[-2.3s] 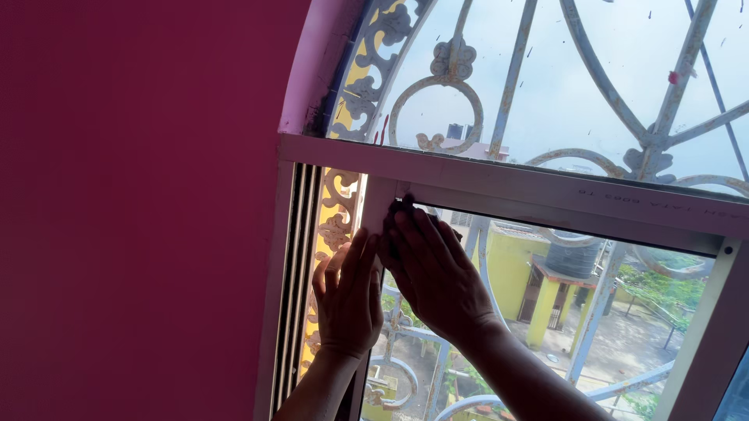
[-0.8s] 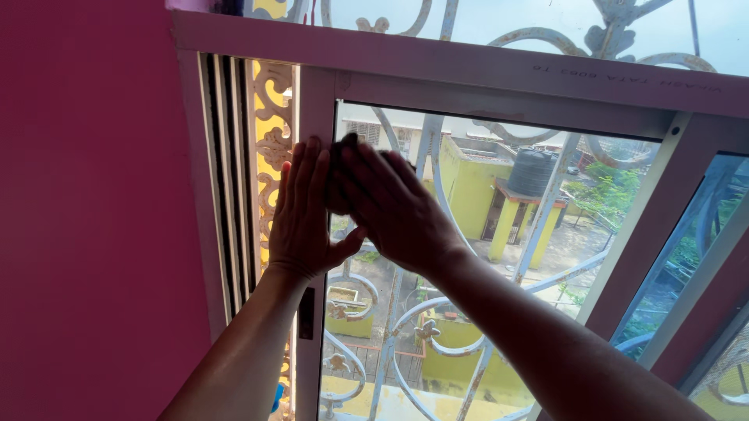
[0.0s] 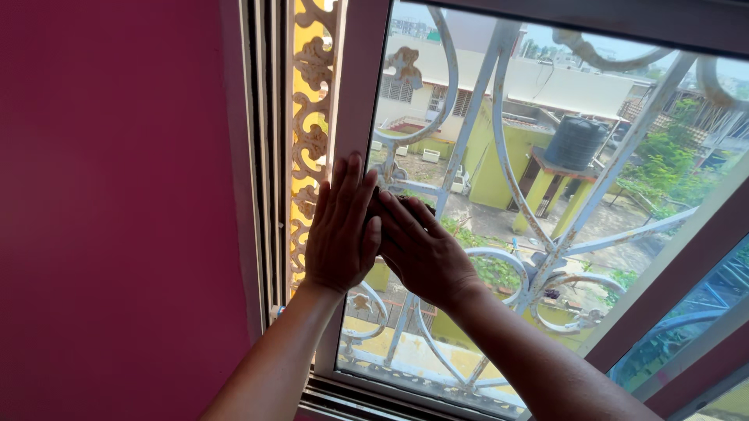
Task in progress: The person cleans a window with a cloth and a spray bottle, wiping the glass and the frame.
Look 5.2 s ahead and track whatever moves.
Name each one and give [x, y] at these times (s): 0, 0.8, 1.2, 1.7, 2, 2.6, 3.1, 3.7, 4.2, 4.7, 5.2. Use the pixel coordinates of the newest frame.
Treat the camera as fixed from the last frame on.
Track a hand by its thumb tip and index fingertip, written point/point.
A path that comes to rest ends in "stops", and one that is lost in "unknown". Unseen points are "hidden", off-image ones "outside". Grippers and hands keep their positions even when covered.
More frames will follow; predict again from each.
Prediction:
dark cleaning cloth: [392, 210] [372, 292] [365, 297] [356, 365] [369, 369] [409, 384] [424, 382] [376, 322] [394, 198] [399, 154] [528, 74]
sliding glass window panel: [503, 210] [503, 210] [503, 210] [503, 210] [485, 263] [493, 255] [488, 252] [487, 228] [495, 213] stops
left hand: [374, 215]/[370, 170] [361, 309]/[353, 278] [358, 323]/[342, 299] [359, 378]/[343, 365] [373, 380]/[356, 370] [390, 381]/[362, 361] [396, 372]/[359, 360] [366, 359]/[337, 355] [387, 254]/[359, 232] [417, 182]/[390, 132] [510, 136]/[521, 51]
right hand: [382, 251]/[371, 219] [392, 306]/[359, 283] [377, 321]/[350, 295] [371, 384]/[342, 359] [389, 390]/[358, 370] [431, 403]/[401, 382] [448, 393]/[415, 380] [401, 327]/[366, 315] [428, 218]/[394, 184] [407, 196]/[400, 136] [507, 127]/[530, 59]

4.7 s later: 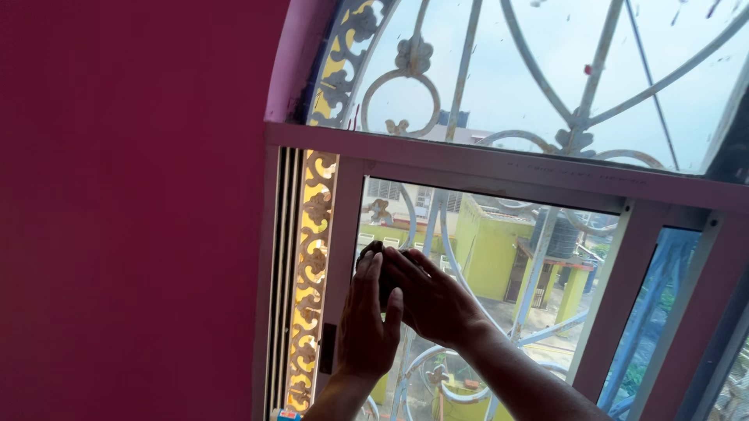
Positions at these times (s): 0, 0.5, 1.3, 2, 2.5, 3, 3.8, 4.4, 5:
dark cleaning cloth: [382, 269] [464, 214] [465, 214] [406, 215] [411, 223] [407, 230] [339, 367] outside outside
clear spray bottle with blue nozzle: [288, 415] [288, 415] [288, 415] [288, 415] [288, 415] [288, 415] [288, 415] outside outside
left hand: [396, 290]/[375, 254] [457, 255]/[454, 204] [453, 253]/[445, 213] [407, 246]/[382, 204] [404, 255]/[394, 212] [338, 335]/[326, 327] outside/[289, 393] outside outside
right hand: [390, 301]/[381, 257] [457, 248]/[462, 206] [452, 251]/[459, 207] [404, 247]/[401, 203] [411, 257]/[410, 218] [414, 260]/[413, 222] [355, 386]/[344, 363] outside/[299, 414] outside/[300, 420]

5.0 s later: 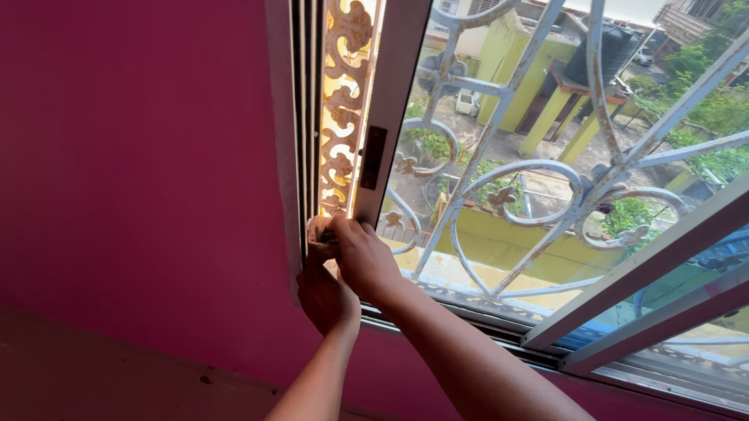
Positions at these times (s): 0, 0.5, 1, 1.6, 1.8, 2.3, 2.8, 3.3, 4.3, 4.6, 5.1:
dark cleaning cloth: [323, 239] [373, 175] outside outside outside outside outside hidden hidden hidden hidden
clear spray bottle with blue nozzle: [330, 271] [391, 226] hidden hidden hidden hidden hidden hidden hidden hidden hidden
left hand: [345, 265]/[328, 252] [392, 213]/[353, 197] [623, 51]/outside unknown
right hand: [339, 250]/[338, 231] [375, 194]/[387, 153] outside unknown

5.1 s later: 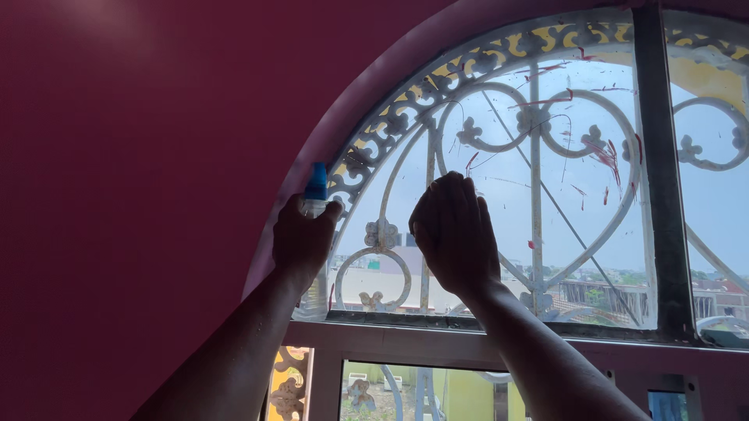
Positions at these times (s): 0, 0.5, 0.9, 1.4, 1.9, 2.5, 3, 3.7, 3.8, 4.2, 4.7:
dark cleaning cloth: [435, 213] [364, 199] [400, 233] [455, 194] [427, 248] [420, 218] [425, 281] [377, 251] [369, 244] [358, 184] [367, 234]
clear spray bottle with blue nozzle: [312, 240] [307, 238] [312, 239] [358, 236] [358, 234] [353, 235] [337, 233] [330, 228] [327, 227] [326, 219] [332, 218]
left hand: [339, 205]/[316, 201] [332, 228]/[301, 222] [334, 225]/[304, 225] [382, 229]/[348, 226] [382, 227]/[348, 227] [381, 224]/[343, 221] [363, 222]/[324, 223] [354, 215]/[319, 219] [350, 214]/[314, 221] [355, 210]/[313, 219] [357, 208]/[312, 212]
right hand: [420, 226]/[436, 196] [346, 210]/[357, 171] [385, 257]/[386, 214] [434, 213]/[456, 168] [417, 282]/[408, 231] [403, 242]/[413, 190] [427, 312]/[401, 272] [369, 283]/[356, 231] [354, 274]/[346, 224] [344, 202]/[345, 159] [346, 262]/[332, 221]

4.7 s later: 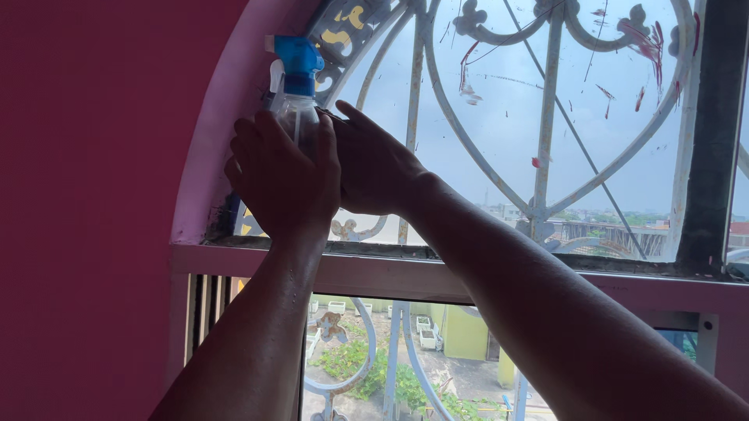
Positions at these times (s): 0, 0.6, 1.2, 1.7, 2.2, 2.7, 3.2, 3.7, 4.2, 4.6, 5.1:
dark cleaning cloth: [342, 152] [442, 157] [375, 165] [347, 156] [295, 162] [309, 198] [376, 119] [347, 153] [464, 122] [487, 123] [598, 117]
clear spray bottle with blue nozzle: [294, 129] [318, 138] [320, 138] [265, 130] [249, 139] [245, 131] [254, 126] [266, 132] [285, 137] [392, 142] [421, 151]
left hand: [323, 116]/[270, 122] [346, 134]/[302, 127] [351, 132]/[304, 130] [297, 122]/[252, 122] [280, 133]/[234, 129] [278, 130]/[230, 129] [285, 133]/[236, 129] [292, 145]/[246, 126] [309, 149]/[265, 129] [421, 147]/[376, 111] [449, 155]/[407, 121]
right hand: [317, 185]/[299, 136] [436, 191]/[426, 139] [362, 204]/[354, 133] [331, 190]/[333, 121] [263, 193]/[260, 136] [303, 227]/[280, 200] [357, 155]/[365, 95] [335, 189]/[331, 124] [443, 156]/[460, 90] [466, 158]/[482, 102] [557, 145]/[578, 129]

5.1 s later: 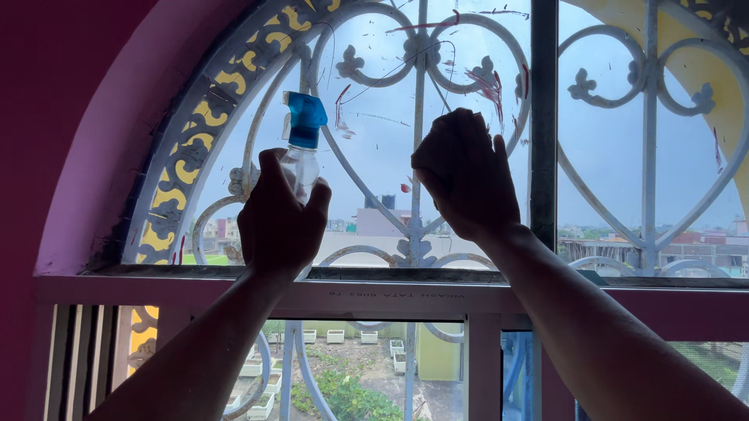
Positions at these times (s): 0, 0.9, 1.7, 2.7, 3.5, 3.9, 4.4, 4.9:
dark cleaning cloth: [442, 150] [439, 167] [431, 152] [430, 171] [475, 177] [496, 153] [429, 210] [472, 230]
clear spray bottle with blue nozzle: [298, 181] [300, 184] [280, 184] [289, 181] [294, 180] [371, 175] [383, 183] [386, 188]
left hand: [324, 184]/[284, 155] [328, 182]/[287, 159] [306, 192]/[269, 162] [312, 198]/[281, 163] [318, 194]/[281, 165] [394, 189]/[362, 159] [407, 192]/[373, 162] [406, 197]/[376, 164]
right hand: [414, 173]/[430, 160] [420, 173]/[433, 126] [406, 172]/[419, 121] [401, 183]/[410, 137] [444, 182]/[457, 133] [462, 150]/[488, 139] [417, 230]/[406, 200] [459, 241]/[449, 224]

